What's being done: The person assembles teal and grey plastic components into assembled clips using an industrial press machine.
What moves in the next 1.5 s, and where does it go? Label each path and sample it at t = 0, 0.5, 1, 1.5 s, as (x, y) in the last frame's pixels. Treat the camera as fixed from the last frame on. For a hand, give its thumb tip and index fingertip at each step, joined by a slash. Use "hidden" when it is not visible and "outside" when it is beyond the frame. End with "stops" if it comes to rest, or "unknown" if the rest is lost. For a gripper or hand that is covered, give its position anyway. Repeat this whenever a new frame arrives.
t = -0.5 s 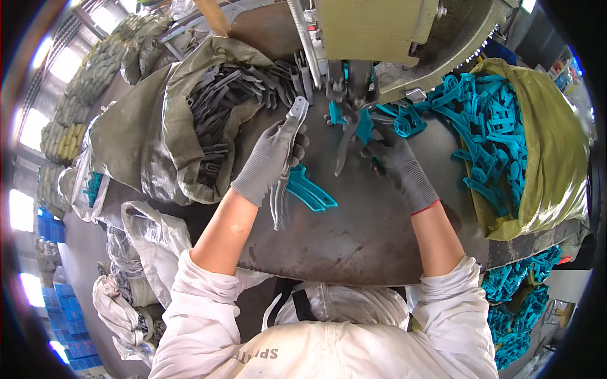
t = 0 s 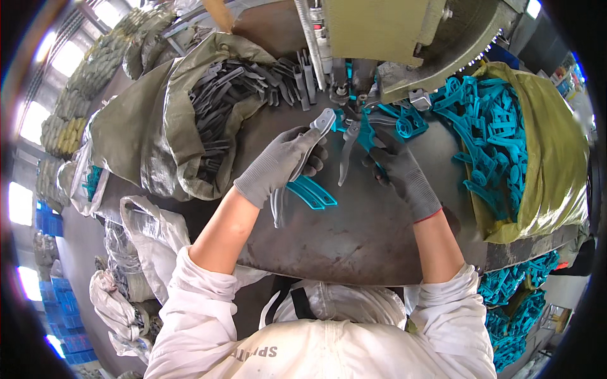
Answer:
grey plastic lever: (314, 135) (313, 146) (333, 132) (339, 132)
teal plastic handle frame: hidden hidden (447, 153) (401, 125)
teal plastic handle frame: hidden hidden (407, 125) (373, 180)
left hand: (320, 127)/(325, 143) (320, 138)/(324, 145) (339, 126)/(341, 136) (341, 125)/(340, 135)
right hand: (372, 149)/(373, 134) (462, 177)/(463, 172) (439, 183)/(442, 173) (403, 127)/(402, 113)

